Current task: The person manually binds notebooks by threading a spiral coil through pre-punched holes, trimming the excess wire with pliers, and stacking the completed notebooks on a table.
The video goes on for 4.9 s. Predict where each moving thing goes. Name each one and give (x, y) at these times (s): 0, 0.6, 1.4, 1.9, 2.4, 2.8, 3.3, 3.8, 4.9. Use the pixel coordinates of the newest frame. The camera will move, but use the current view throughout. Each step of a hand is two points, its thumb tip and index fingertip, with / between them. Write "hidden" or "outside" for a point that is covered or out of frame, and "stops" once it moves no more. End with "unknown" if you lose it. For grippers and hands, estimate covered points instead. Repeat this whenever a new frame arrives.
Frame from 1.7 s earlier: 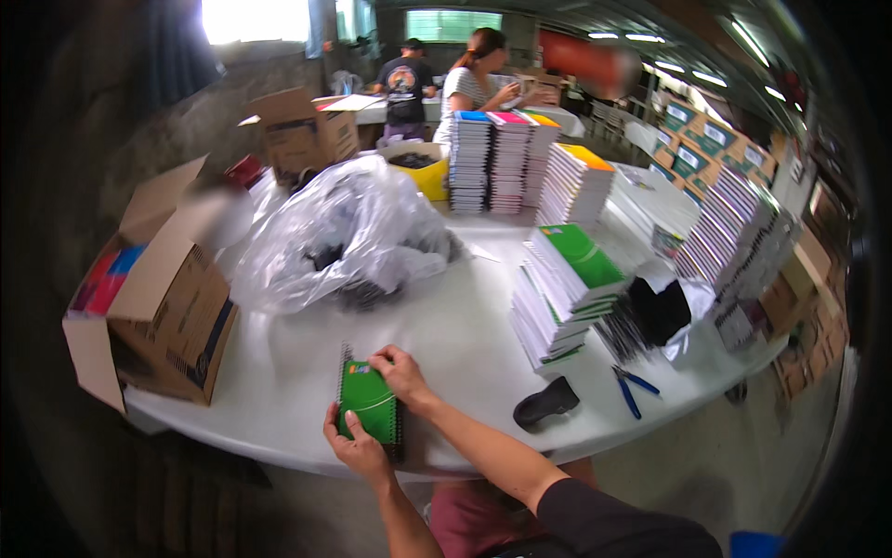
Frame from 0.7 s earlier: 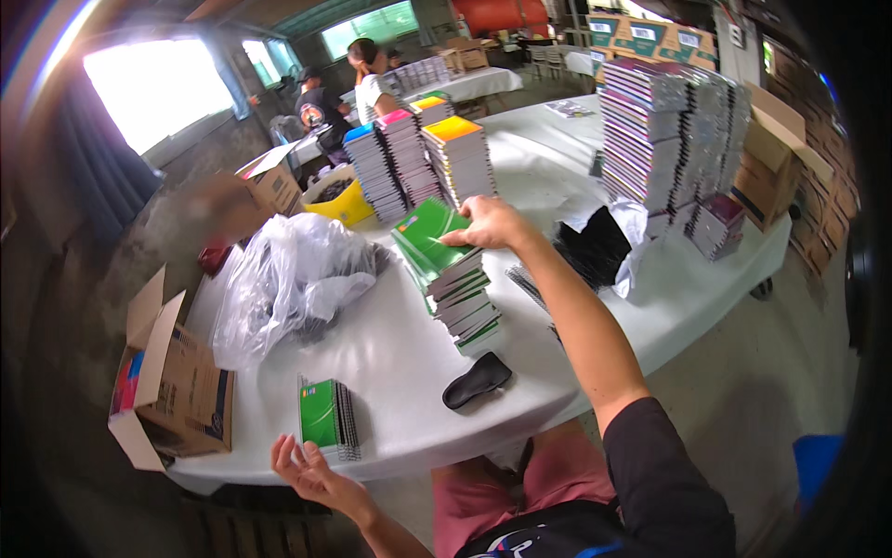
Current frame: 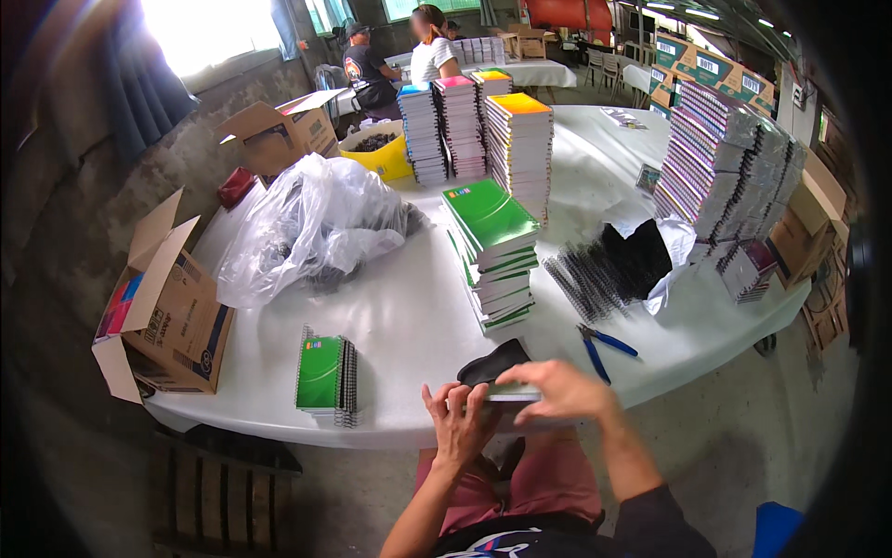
green notebook: (499, 399) (453, 403) (464, 392) (458, 401) (459, 395) (459, 391) (465, 394) (461, 399) (469, 395)
black spiral coil: hidden hidden (540, 374) (525, 392) (524, 391) (530, 387) (545, 391) (521, 396) (517, 394)
left hand: (501, 409)/(492, 379) (469, 413)/(448, 391) (501, 385)/(460, 384) (502, 393)/(462, 390) (506, 391)/(460, 389) (496, 391)/(462, 383) (489, 392)/(460, 387) (494, 402)/(458, 394) (490, 401)/(444, 380)
right hand: (524, 408)/(510, 371) (597, 286)/(590, 249) (524, 380)/(517, 372) (510, 391)/(498, 388) (509, 401)/(498, 384) (510, 383)/(507, 378) (488, 383)/(499, 382) (509, 358)/(491, 343) (501, 378)/(483, 373)

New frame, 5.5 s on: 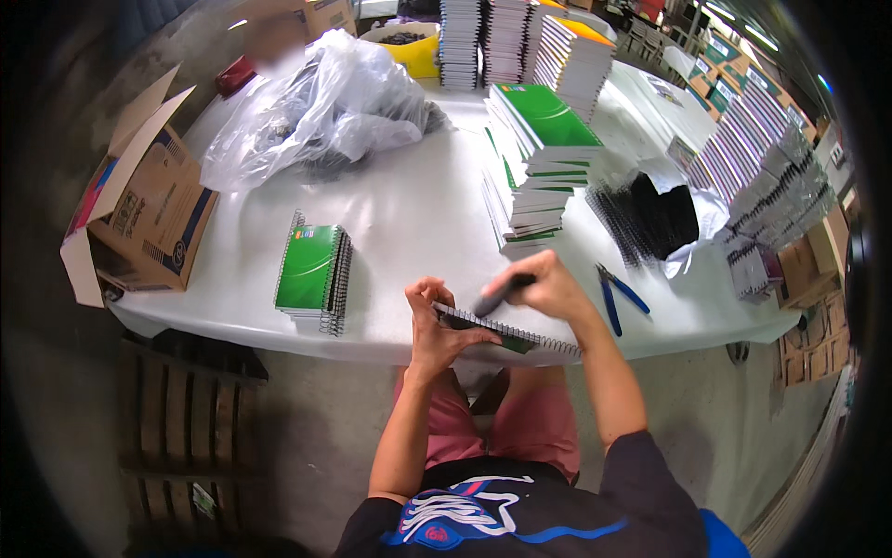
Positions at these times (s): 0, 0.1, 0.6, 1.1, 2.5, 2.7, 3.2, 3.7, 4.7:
green notebook: (484, 331) (488, 329) (485, 322) (489, 305) (487, 306) (464, 300) (407, 297) (312, 278) (306, 266)
black spiral coil: (509, 331) (506, 329) (495, 311) (498, 289) (498, 294) (467, 277) (385, 258) (285, 263) (283, 259)
black rubber pad: (502, 293) (490, 301) (496, 274) stops
blue-handled pliers: (616, 293) (616, 293) (616, 293) (607, 290) (491, 373) (565, 330) (601, 296) stops
left hand: (499, 330)/(436, 282) (504, 334)/(435, 274) (443, 301)/(428, 292) (464, 293)/(413, 258) (476, 317)/(395, 289) (439, 307)/(376, 282) (355, 325)/(328, 300) (300, 300)/(279, 286) (280, 334)/(255, 314)
right hand: (501, 308)/(484, 295) (500, 303)/(483, 293) (526, 311)/(506, 259) (607, 303)/(619, 277) (496, 379)/(482, 356) (557, 335)/(566, 302) (449, 280)/(461, 239) (332, 264)/(344, 230) (586, 128)/(599, 129)

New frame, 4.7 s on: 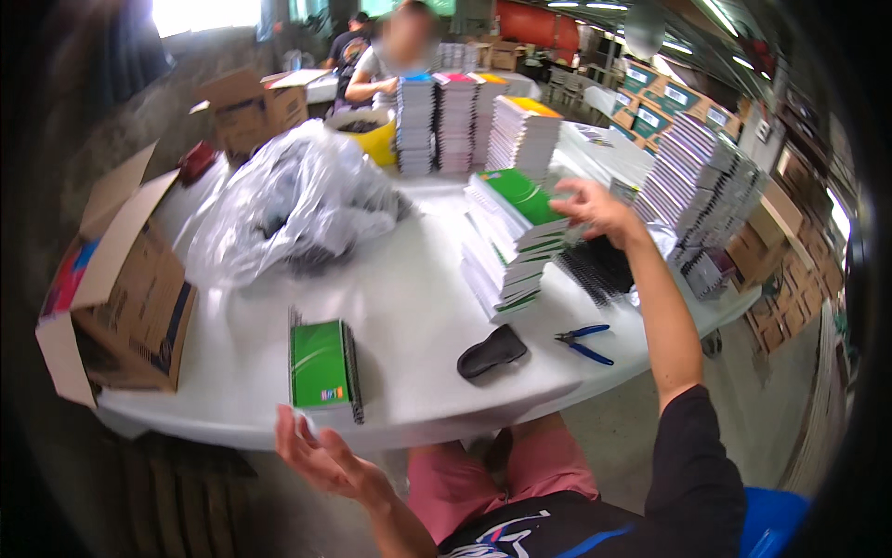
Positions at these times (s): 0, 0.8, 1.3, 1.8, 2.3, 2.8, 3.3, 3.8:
green notebook: (523, 195) (468, 359) (463, 369) (468, 375) (465, 387) (470, 376) (470, 374) (471, 385)
black spiral coil: hidden hidden hidden hidden (546, 356) (544, 360) (538, 367) (545, 386)
black rubber pad: (492, 353) (492, 353) (492, 353) (492, 353) (492, 353) (492, 353) (492, 353) (495, 328)
left hand: (321, 430)/(288, 414) (465, 373)/(463, 341) (466, 368)/(468, 356) (507, 367)/(477, 364) (509, 380)/(483, 373) (516, 372)/(487, 363) (514, 377)/(480, 369) (514, 388)/(478, 380)
right hand: (551, 203)/(559, 200) (480, 365)/(471, 348) (561, 280)/(569, 263) (591, 262)/(582, 238) (540, 362)/(532, 350) (535, 373)/(529, 360) (527, 370)/(517, 368) (508, 332)/(495, 322)

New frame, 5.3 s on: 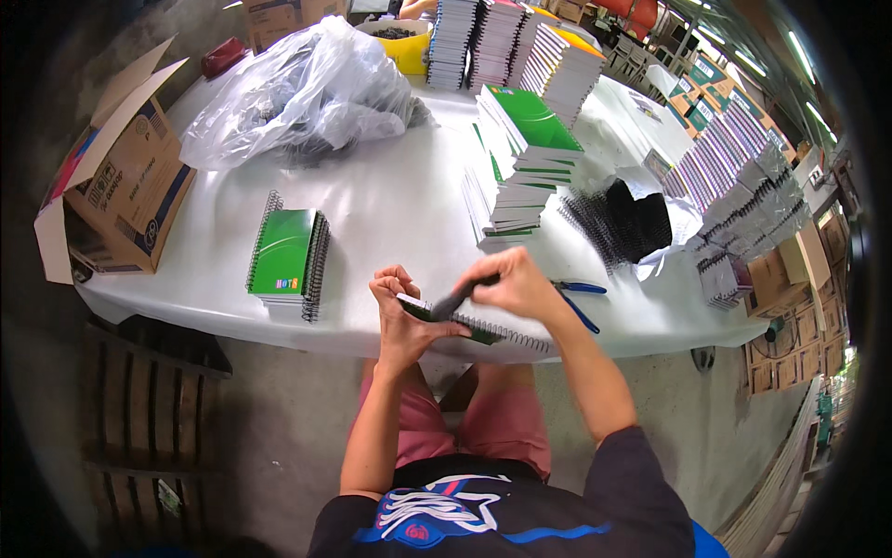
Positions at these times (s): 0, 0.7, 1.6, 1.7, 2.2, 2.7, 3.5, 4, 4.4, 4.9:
green notebook: (452, 322) (459, 318) (473, 298) (479, 299) (489, 312) (432, 313) (254, 254) (277, 254) (295, 253) (283, 248)
black spiral coil: (484, 326) (468, 306) (480, 288) (485, 290) (498, 303) (426, 278) (243, 254) (259, 246) stops
black rubber pad: (464, 293) (460, 273) stops
blue-handled pliers: (574, 297) (574, 297) (507, 342) (509, 341) (501, 384) (581, 299) stops
left hand: (470, 326)/(400, 289) (434, 298)/(404, 289) (454, 308)/(414, 277) (456, 311)/(420, 279) (461, 326)/(437, 302) (370, 306)/(359, 281) (239, 300)/(233, 281) (256, 276)/(252, 265) (243, 271)/(235, 261) (258, 260)/(253, 250)
right hand: (482, 293)/(462, 286) (487, 293)/(466, 273) (493, 359)/(502, 318) (494, 357)/(502, 316) (511, 367)/(481, 362) (540, 297)/(556, 266) (268, 254)/(225, 255) (308, 210)/(299, 207) (263, 204)/(255, 198) (434, 64)/(433, 59)

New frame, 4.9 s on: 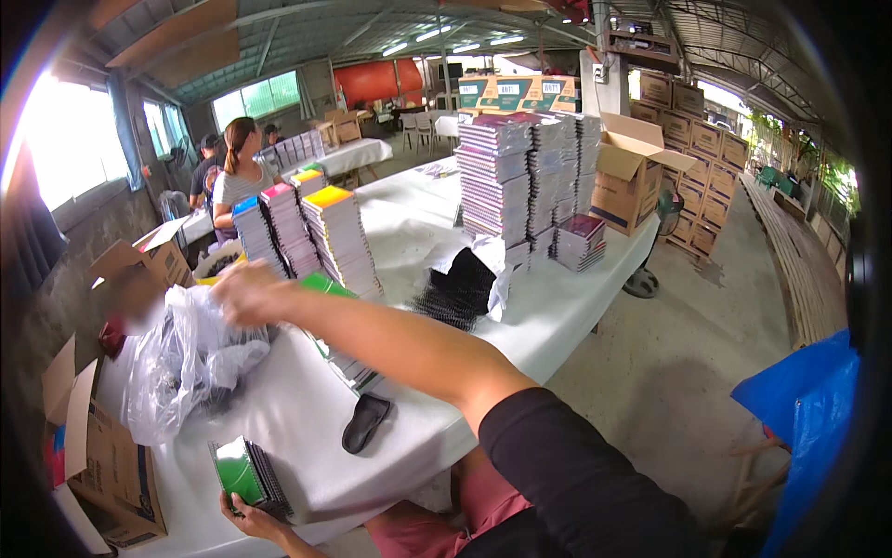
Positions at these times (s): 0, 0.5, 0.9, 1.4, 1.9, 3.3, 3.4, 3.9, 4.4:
green notebook: (328, 287) (312, 303) (326, 290) (333, 413) (403, 450) (380, 447) (379, 448) (380, 446) (353, 465)
black spiral coil: hidden hidden hidden hidden hidden (429, 403) (434, 408) (437, 417) (411, 438)
left hand: (228, 496)/(222, 491) (224, 502)/(218, 499) (217, 510)/(197, 523) (388, 448)/(346, 435) (437, 440)/(398, 445) (415, 428)/(389, 433) (413, 428)/(389, 434) (417, 431)/(385, 435) (392, 450)/(358, 454)
right hand: (234, 311)/(233, 305) (307, 301)/(331, 284) (325, 293)/(342, 276) (354, 402)/(345, 377) (413, 353)/(400, 330) (418, 412)/(407, 407) (419, 419)/(410, 418) (415, 425)/(406, 419) (388, 422)/(363, 417)

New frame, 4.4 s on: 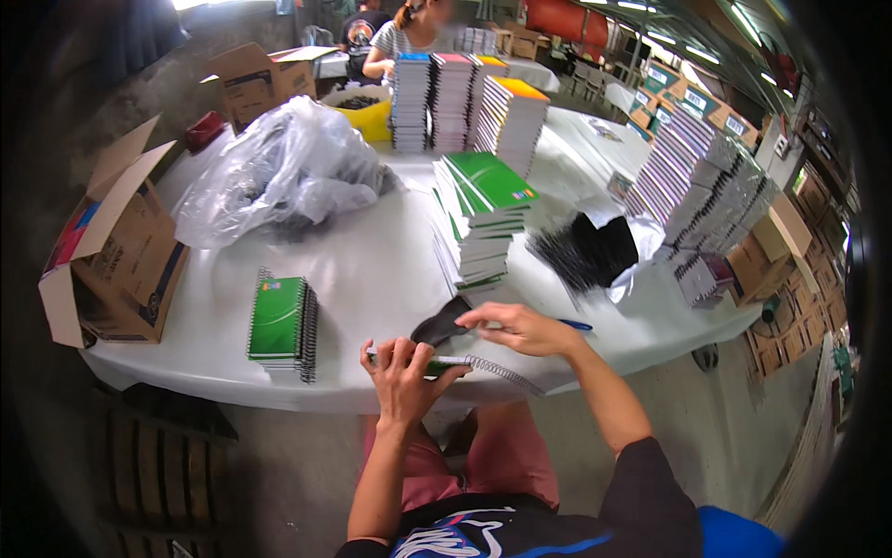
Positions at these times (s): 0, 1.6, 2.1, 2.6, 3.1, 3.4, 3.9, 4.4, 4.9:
green notebook: (421, 364) (427, 373) (435, 365) (448, 365) (445, 371) (445, 366) (430, 354) (450, 342) (444, 335)
black spiral coil: (493, 368) (502, 374) (503, 378) (485, 367) (470, 370) (454, 363) (438, 337) (458, 326) (453, 325)
black rubber pad: (442, 322) (495, 320) (477, 365) (469, 327) (443, 355) (426, 328) (431, 321) stops
blue-handled pliers: (571, 325) (571, 325) (571, 325) (571, 325) (571, 325) (571, 325) (542, 330) (527, 358) (469, 378)
left hand: (465, 369)/(430, 355) (467, 377)/(428, 368) (466, 374)/(424, 357) (460, 366)/(407, 337) (458, 369)/(397, 339) (455, 368)/(397, 342) (403, 352)/(365, 330) (429, 347)/(375, 326) (434, 354)/(382, 330)
right hand: (482, 340)/(460, 321) (496, 322)/(487, 314) (490, 345)/(472, 338) (480, 339)/(461, 334) (450, 338)/(438, 328) (440, 332)/(430, 321) (532, 341)/(533, 301) (521, 366)/(523, 330) (467, 395)/(463, 358)

